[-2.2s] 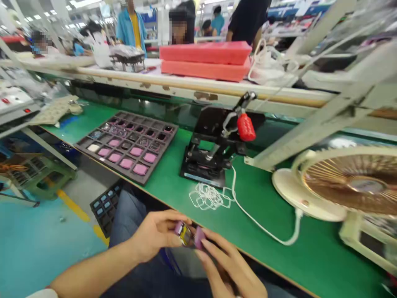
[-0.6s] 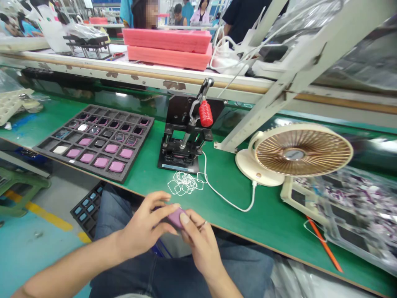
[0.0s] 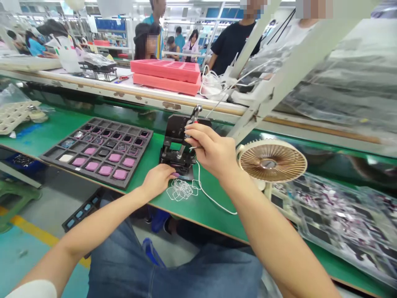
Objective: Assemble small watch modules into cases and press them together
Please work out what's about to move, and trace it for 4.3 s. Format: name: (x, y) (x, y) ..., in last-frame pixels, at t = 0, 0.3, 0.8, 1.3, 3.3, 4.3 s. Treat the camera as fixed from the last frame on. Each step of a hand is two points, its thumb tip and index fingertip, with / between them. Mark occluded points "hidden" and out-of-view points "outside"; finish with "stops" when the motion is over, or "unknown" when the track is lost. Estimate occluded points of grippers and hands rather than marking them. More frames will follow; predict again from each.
purple watch case with module: (174, 175) (171, 174) (159, 174) hidden hidden hidden
purple watch back cover: (175, 175) (172, 174) (160, 174) hidden hidden hidden
assembled purple watch case: hidden (177, 162) (176, 162) (187, 188) hidden hidden
red-handled press lever: (195, 132) (209, 82) stops
thin black hand tool: (218, 154) (232, 105) (218, 160) (207, 200) hidden hidden
left hand: (176, 175)/(178, 174) (171, 176)/(173, 173) (158, 175)/(161, 171) (175, 167)/(182, 166) (179, 171)/(185, 163) (174, 172)/(185, 164)
right hand: (188, 139)/(184, 131) (222, 107)/(216, 101) (177, 166)/(173, 158) (187, 194)/(186, 184) (74, 149)/(79, 145) (168, 85)/(168, 102)

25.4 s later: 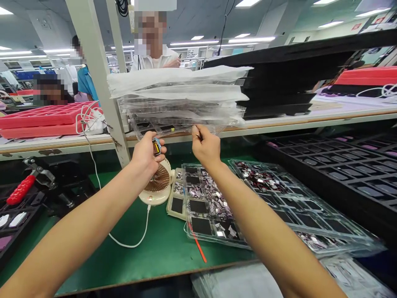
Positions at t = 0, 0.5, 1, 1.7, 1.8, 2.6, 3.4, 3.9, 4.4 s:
thin black hand tool: (200, 134) (220, 133) (272, 121) hidden hidden hidden (217, 104) hidden hidden
blue watch case with yellow module: (156, 147) (158, 146) (173, 162) hidden hidden hidden hidden hidden hidden
stack of clear trays with white foam sheets: (180, 99) (179, 96) (170, 82) (179, 73) (178, 70) (166, 91) (167, 92) (163, 88) (167, 84)
left hand: (157, 133)/(157, 135) (157, 131)/(156, 135) (184, 133)/(181, 163) (183, 92)/(164, 89) (182, 90)/(162, 87) (177, 99)/(170, 99) (176, 103)/(174, 102) (171, 87)/(160, 88) (173, 71)/(159, 74)
right hand: (194, 128)/(191, 128) (207, 124)/(206, 130) (260, 103)/(250, 122) (249, 66)/(231, 81) (249, 60)/(230, 75) (201, 91)/(204, 93) (211, 86)/(212, 92) (206, 89)/(209, 93) unknown

